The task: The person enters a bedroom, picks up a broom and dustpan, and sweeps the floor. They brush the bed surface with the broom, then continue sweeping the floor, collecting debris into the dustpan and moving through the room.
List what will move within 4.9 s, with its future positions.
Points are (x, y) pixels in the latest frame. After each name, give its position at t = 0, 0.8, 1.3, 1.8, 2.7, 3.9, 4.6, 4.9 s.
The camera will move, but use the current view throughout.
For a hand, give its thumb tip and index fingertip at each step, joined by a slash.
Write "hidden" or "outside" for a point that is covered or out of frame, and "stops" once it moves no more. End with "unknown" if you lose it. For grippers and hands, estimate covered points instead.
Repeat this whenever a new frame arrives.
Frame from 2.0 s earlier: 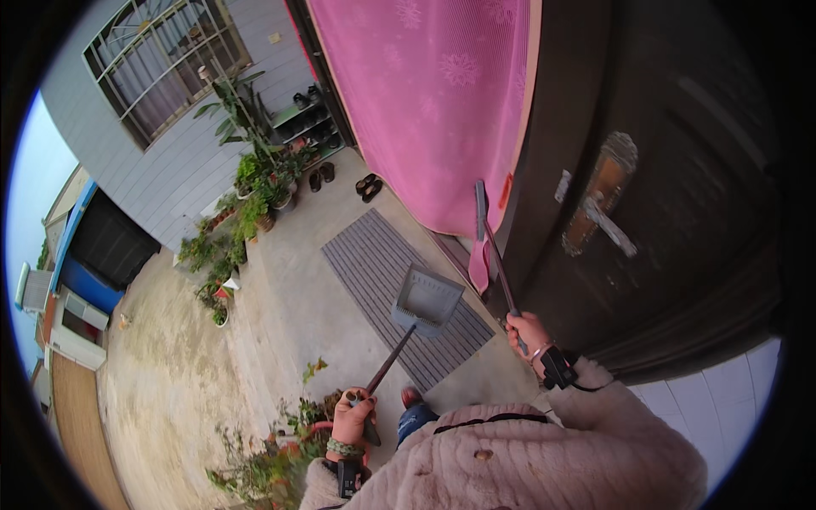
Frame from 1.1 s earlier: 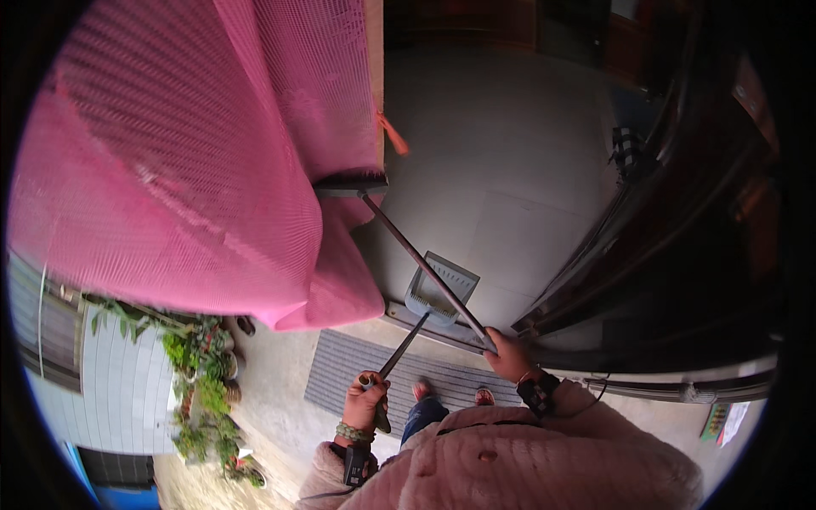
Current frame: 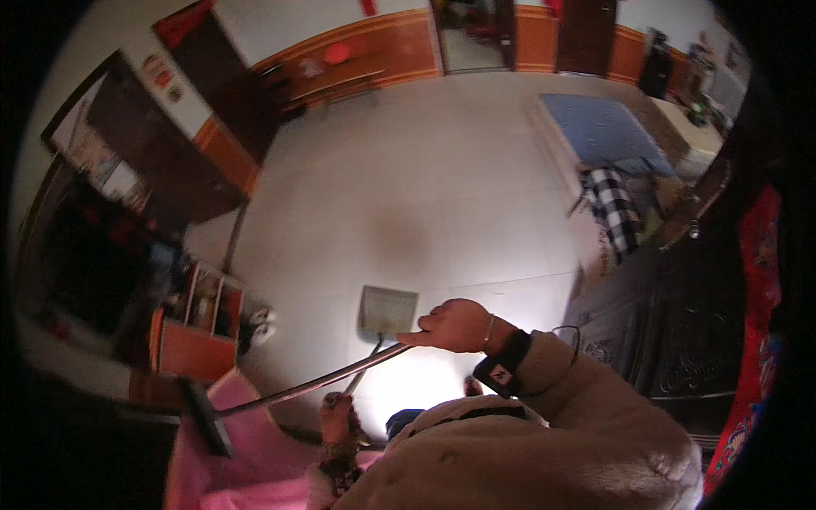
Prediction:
long-handled floor broom: (306, 386) (417, 157) (395, 123) (334, 129) (226, 132) (169, 161) (149, 183) (138, 192)
grey long-handled dustpan: (386, 315) (337, 179) (327, 186) (292, 161) (186, 153) (140, 175) (119, 200) (115, 207)
pink mesh door curtain: (236, 465) outside outside outside hidden hidden hidden hidden
left hand: (348, 400)/(343, 401) (273, 215)/(271, 222) (266, 206)/(264, 211) (243, 184)/(244, 188) (183, 172)/(182, 173) (140, 181)/(139, 183) (121, 202)/(121, 204) (116, 207)/(118, 209)
right hand: (432, 335)/(402, 335) (412, 221)/(419, 226) (390, 164)/(397, 172) (336, 162)/(341, 168) (246, 123)/(249, 122) (181, 150)/(183, 149) (156, 171)/(158, 170) (144, 180)/(145, 180)

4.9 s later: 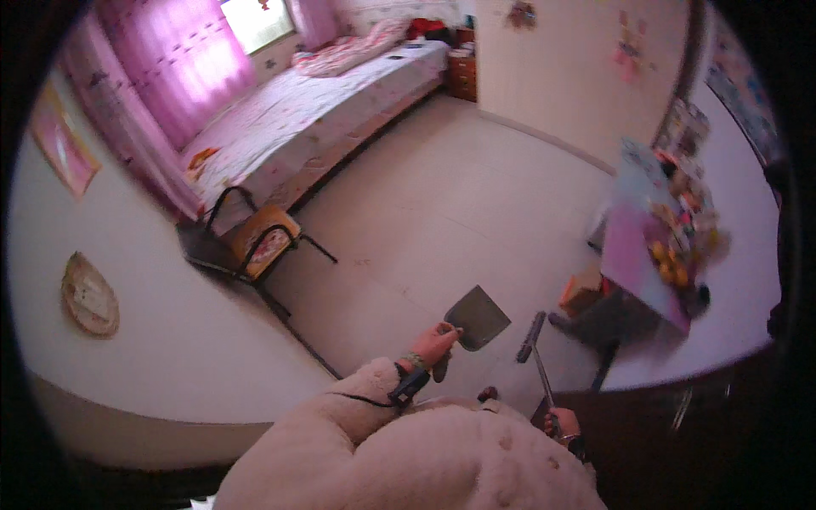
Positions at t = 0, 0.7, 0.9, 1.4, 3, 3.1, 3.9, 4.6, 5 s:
long-handled floor broom: (541, 367) (540, 253) (540, 221) (558, 185) hidden hidden hidden hidden hidden
grey long-handled dustpan: (476, 319) (484, 226) (500, 216) (547, 207) hidden hidden hidden hidden hidden
pink floral bed sheet: (312, 115) (312, 115) (312, 115) (312, 115) (312, 115) (312, 115) (312, 115) (262, 157) (259, 162)
left hand: (461, 333)/(455, 337) (497, 235)/(494, 236) (512, 237)/(510, 228) (536, 224)/(542, 211) (384, 177)/(384, 178) (372, 176)/(372, 177) (290, 163)/(289, 165) (250, 168)/(247, 163) (247, 170)/(247, 168)
right hand: (553, 409)/(550, 415) (564, 278)/(563, 283) (548, 237)/(548, 243) (549, 189)/(548, 196) (543, 116)/(542, 116) (524, 112)/(523, 113) (353, 107)/(354, 108) (300, 132)/(294, 128) (295, 131)/(293, 132)

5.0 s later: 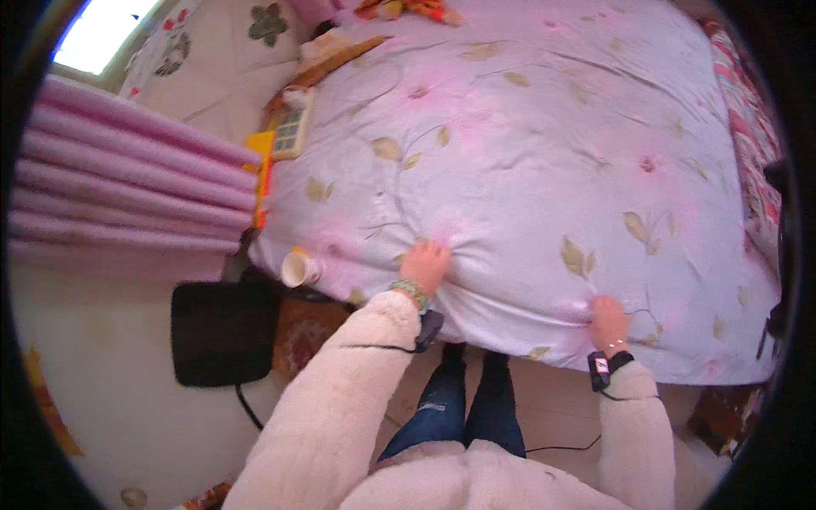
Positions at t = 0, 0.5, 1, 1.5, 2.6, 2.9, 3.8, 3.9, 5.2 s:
pink floral bed sheet: (516, 178) (566, 150) (532, 167) (517, 180) (488, 177) stops
left hand: (434, 265)/(443, 254) (455, 265)/(465, 254) (508, 287)/(523, 267) (434, 322)/(438, 298) (310, 268)/(301, 239) (293, 265)/(278, 243) (266, 241)/(260, 236) (254, 234)/(256, 234) (257, 255)/(255, 260)
right hand: (597, 318)/(596, 309) (625, 317)/(629, 303) (615, 320)/(625, 298) (571, 351)/(574, 321) (481, 328)/(477, 291) (484, 328)/(478, 290) (479, 327)/(474, 291) (480, 327)/(476, 292) (479, 324)/(470, 289)

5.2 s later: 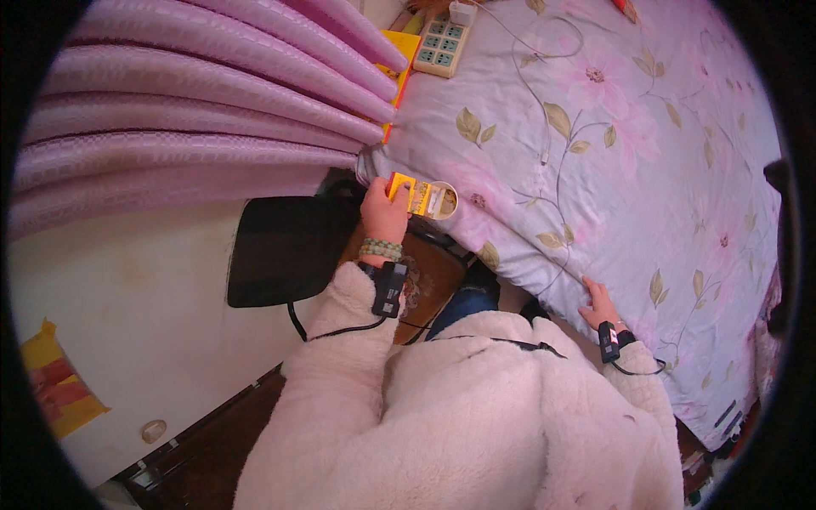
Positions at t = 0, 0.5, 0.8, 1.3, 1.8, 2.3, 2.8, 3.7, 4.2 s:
white paper cup: (442, 201) (442, 201) (447, 201) (420, 186) stops
yellow cigarette pack: (416, 195) (435, 197) (441, 197) (411, 185) hidden hidden hidden hidden (420, 178)
straw hand broom: outside outside outside outside outside outside (503, 3) (494, 18) (579, 48)
left hand: (404, 184)/(396, 188) (439, 206)/(422, 184) (443, 209)/(431, 183) (417, 194)/(400, 165) (448, 73)/(444, 59) outside (527, 9)/(513, 1) (488, 64)/(481, 47) (555, 92)/(557, 68)
right hand: (582, 312)/(586, 278) (582, 311)/(585, 279) (581, 311)/(586, 281) (580, 312)/(586, 283) (592, 311)/(599, 293) (584, 342)/(592, 331) (573, 347)/(581, 338) (574, 346)/(581, 337) (559, 367)/(567, 360)

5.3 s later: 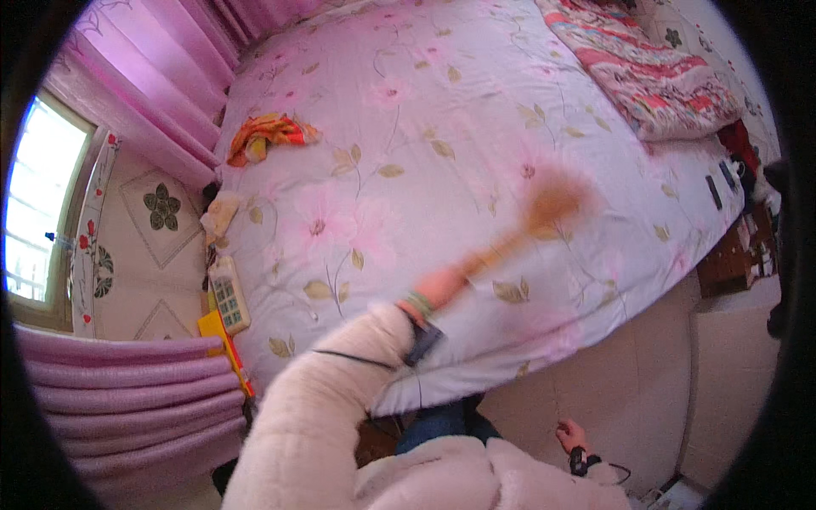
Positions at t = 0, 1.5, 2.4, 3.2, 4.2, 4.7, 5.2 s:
straw hand broom: (529, 227) (543, 93) (613, 229) (654, 193) (623, 176) (636, 245) (570, 73)
striped patterned quilt: (637, 70) (637, 70) (637, 70) (637, 70) (637, 70) (645, 76) (681, 97)
left hand: (456, 278)/(454, 263) (529, 134)/(523, 133) (555, 245)/(553, 245) (632, 220)/(628, 220) (659, 231)/(657, 233) (680, 269)/(675, 273) (610, 113)/(598, 107)
right hand: (556, 436)/(558, 428) (496, 258)/(497, 232) (565, 349)/(563, 330) (660, 320)/(657, 311) (685, 167)/(680, 148) (655, 119)/(647, 111) (723, 130)/(723, 125)

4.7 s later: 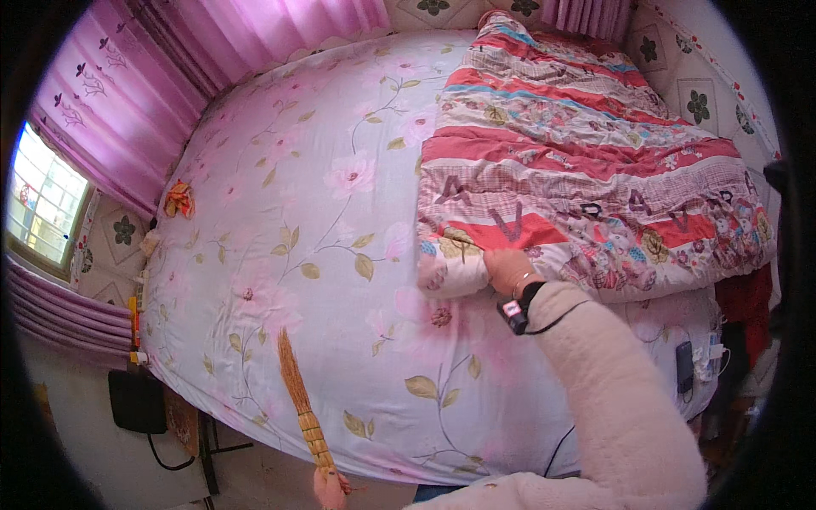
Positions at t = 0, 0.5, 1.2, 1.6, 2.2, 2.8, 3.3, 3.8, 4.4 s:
straw hand broom: (303, 408) (335, 189) (506, 155) (592, 360) (456, 233) (502, 278) (545, 461) (560, 308) (602, 336)
striped patterned quilt: (580, 172) (678, 207) stops
black smartphone: (607, 402) (607, 402) (605, 395) (607, 419) (625, 430) (650, 448) (563, 349) (569, 356) (569, 356)
dark blue phone: (685, 366) (685, 366) (685, 366) (685, 366) (685, 366) (685, 366) (685, 366) (678, 352) (691, 345)
left hand: (328, 467)/(335, 466) (332, 259)/(323, 248) (487, 196)/(483, 186) (520, 353)/(539, 344) (438, 310)/(440, 297) (466, 326)/(469, 312) (505, 469)/(529, 457) (536, 371)/(534, 350) (555, 395)/(566, 368)
right hand: (497, 266)/(489, 248) (712, 291)/(719, 281) (585, 424)/(620, 397) (596, 443)/(620, 414) (606, 453)/(639, 421) (629, 458)/(671, 433) (557, 368)/(587, 335) (669, 373)/(687, 351) (686, 365)/(699, 343)

